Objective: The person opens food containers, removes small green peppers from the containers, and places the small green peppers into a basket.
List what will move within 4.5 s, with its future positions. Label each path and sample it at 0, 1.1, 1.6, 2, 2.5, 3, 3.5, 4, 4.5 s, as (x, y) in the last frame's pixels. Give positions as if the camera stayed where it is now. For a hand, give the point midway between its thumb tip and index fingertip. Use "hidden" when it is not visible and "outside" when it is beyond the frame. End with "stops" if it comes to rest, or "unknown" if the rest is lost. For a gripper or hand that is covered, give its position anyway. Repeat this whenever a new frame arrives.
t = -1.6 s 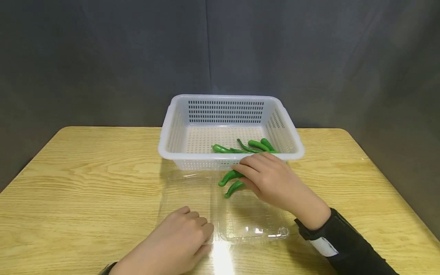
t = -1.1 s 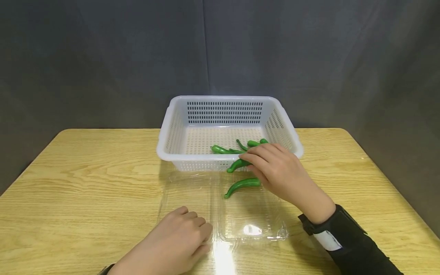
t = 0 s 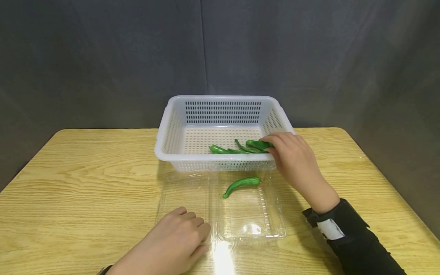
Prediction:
right hand: (265, 144) (274, 146) (275, 147) (276, 145) (278, 142) (268, 145) (254, 156) (243, 173) (238, 186)

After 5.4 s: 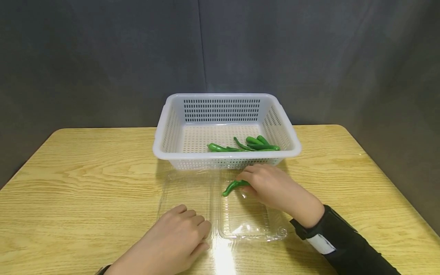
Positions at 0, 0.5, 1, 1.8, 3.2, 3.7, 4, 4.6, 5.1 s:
small green pepper: (239, 183) (238, 185) (238, 188) (238, 192) (236, 184) (237, 171) (240, 166) (246, 158) (250, 154)
right hand: (242, 184) (241, 184) (240, 187) (241, 190) (241, 181) (243, 169) (247, 163) (254, 155) (258, 153)

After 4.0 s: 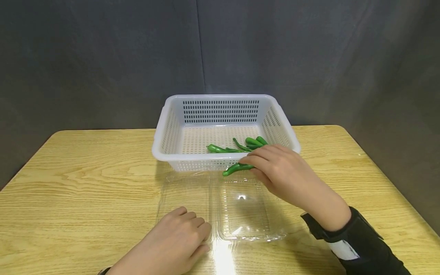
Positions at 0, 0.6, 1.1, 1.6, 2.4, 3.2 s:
small green pepper: (239, 167) (245, 159) (250, 155) (254, 149) (258, 147) (262, 148)
right hand: (246, 164) (254, 156) (257, 153) (262, 149) (264, 147) (266, 144)

